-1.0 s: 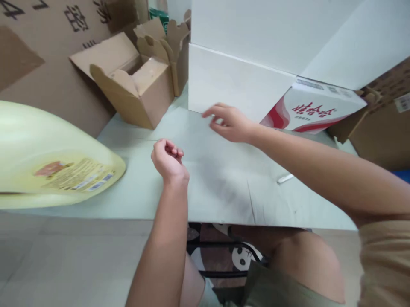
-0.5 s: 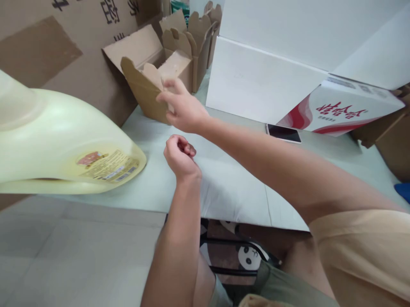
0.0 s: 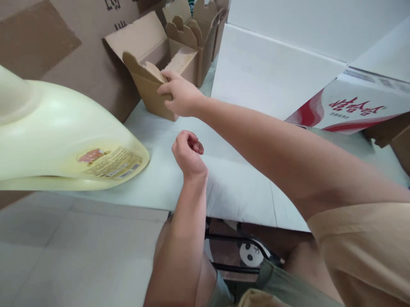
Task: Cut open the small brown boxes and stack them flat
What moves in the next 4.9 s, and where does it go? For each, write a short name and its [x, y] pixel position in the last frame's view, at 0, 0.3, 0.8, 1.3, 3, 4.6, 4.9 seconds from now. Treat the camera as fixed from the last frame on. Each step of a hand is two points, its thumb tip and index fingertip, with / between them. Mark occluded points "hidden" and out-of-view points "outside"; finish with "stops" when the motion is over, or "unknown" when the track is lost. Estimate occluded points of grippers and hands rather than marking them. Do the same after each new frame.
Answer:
small brown cardboard box: [160, 75] [182, 90] [257, 170] [277, 168] hidden [289, 184] [289, 184]
left hand: [187, 135]/[193, 145] [174, 136]/[180, 145] [202, 122]/[218, 122] [232, 118]/[241, 117] unknown
right hand: [171, 106]/[163, 101] [195, 90]/[199, 103] [325, 198]/[330, 199] [325, 202]/[335, 204] [328, 192]/[325, 162] [327, 201]/[304, 184] [328, 200]/[302, 184]

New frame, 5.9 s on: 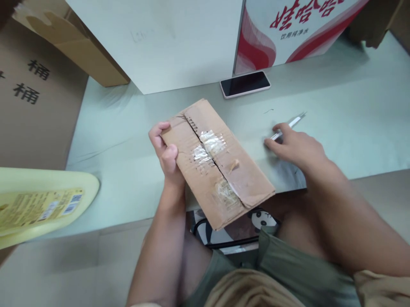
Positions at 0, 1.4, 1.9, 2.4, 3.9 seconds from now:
small brown cardboard box: [216, 164] [213, 158] [219, 149] stops
white utility knife: [287, 128] [279, 132] [335, 150] [325, 182] [349, 155]
left hand: [173, 141]/[168, 127] [167, 139]/[157, 129] [174, 140]/[171, 128] [173, 140]/[176, 128] [174, 137]/[175, 128]
right hand: [265, 138]/[273, 132] [294, 140]/[295, 139] [362, 144]/[346, 154] [320, 176]/[304, 183] [402, 149]/[367, 158]

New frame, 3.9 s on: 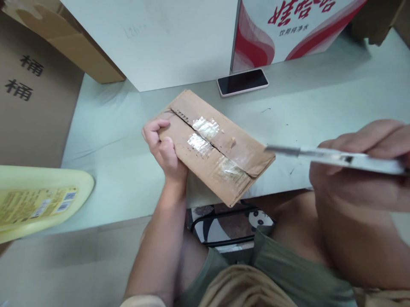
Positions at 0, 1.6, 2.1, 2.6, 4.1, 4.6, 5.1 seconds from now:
small brown cardboard box: [213, 147] [209, 150] [211, 148] [209, 148] [177, 165] [178, 164] [214, 117]
white utility knife: [340, 159] [269, 134] stops
left hand: [165, 137]/[166, 127] [154, 122]/[154, 118] [155, 121]/[155, 116] [155, 124]/[157, 116] [112, 126]/[131, 143] unknown

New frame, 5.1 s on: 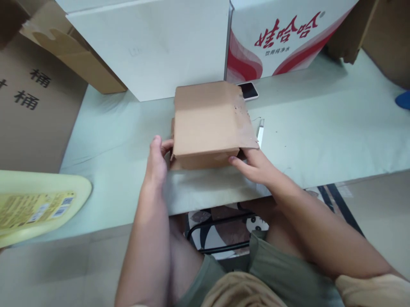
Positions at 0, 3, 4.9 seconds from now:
small brown cardboard box: [208, 125] [210, 178] hidden
right hand: [226, 157]/[221, 144] [248, 137]/[244, 143] unknown

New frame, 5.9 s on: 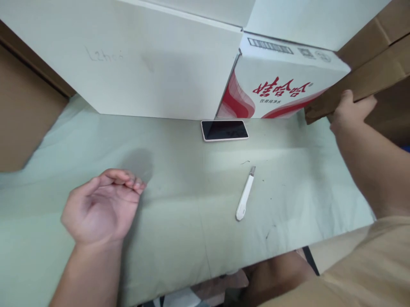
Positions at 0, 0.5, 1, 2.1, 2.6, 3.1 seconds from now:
small brown cardboard box: [362, 81] [349, 85] [338, 109] stops
left hand: [104, 176]/[119, 179] [94, 179]/[114, 180] [75, 182]/[100, 183] [173, 234]/[172, 227] [168, 231]/[171, 216] [168, 233]/[171, 217]
right hand: [345, 94]/[353, 85] [321, 114]/[328, 103] [324, 142]/[340, 129] outside outside outside

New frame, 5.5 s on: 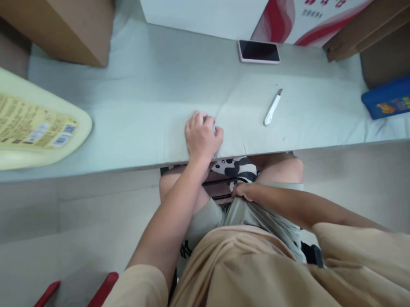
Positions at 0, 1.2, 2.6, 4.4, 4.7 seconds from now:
small brown cardboard box: [67, 30] [67, 30] [150, 60] [217, 134] [225, 128]
left hand: [214, 125]/[216, 122] [209, 125]/[207, 121] [94, 62]/[71, 47] [186, 50]/[184, 37] [219, 57]/[211, 75]
right hand: [224, 188]/[226, 184] [235, 158]/[231, 164] [232, 89]/[222, 90] [282, 113]/[270, 94] [291, 112]/[276, 95]

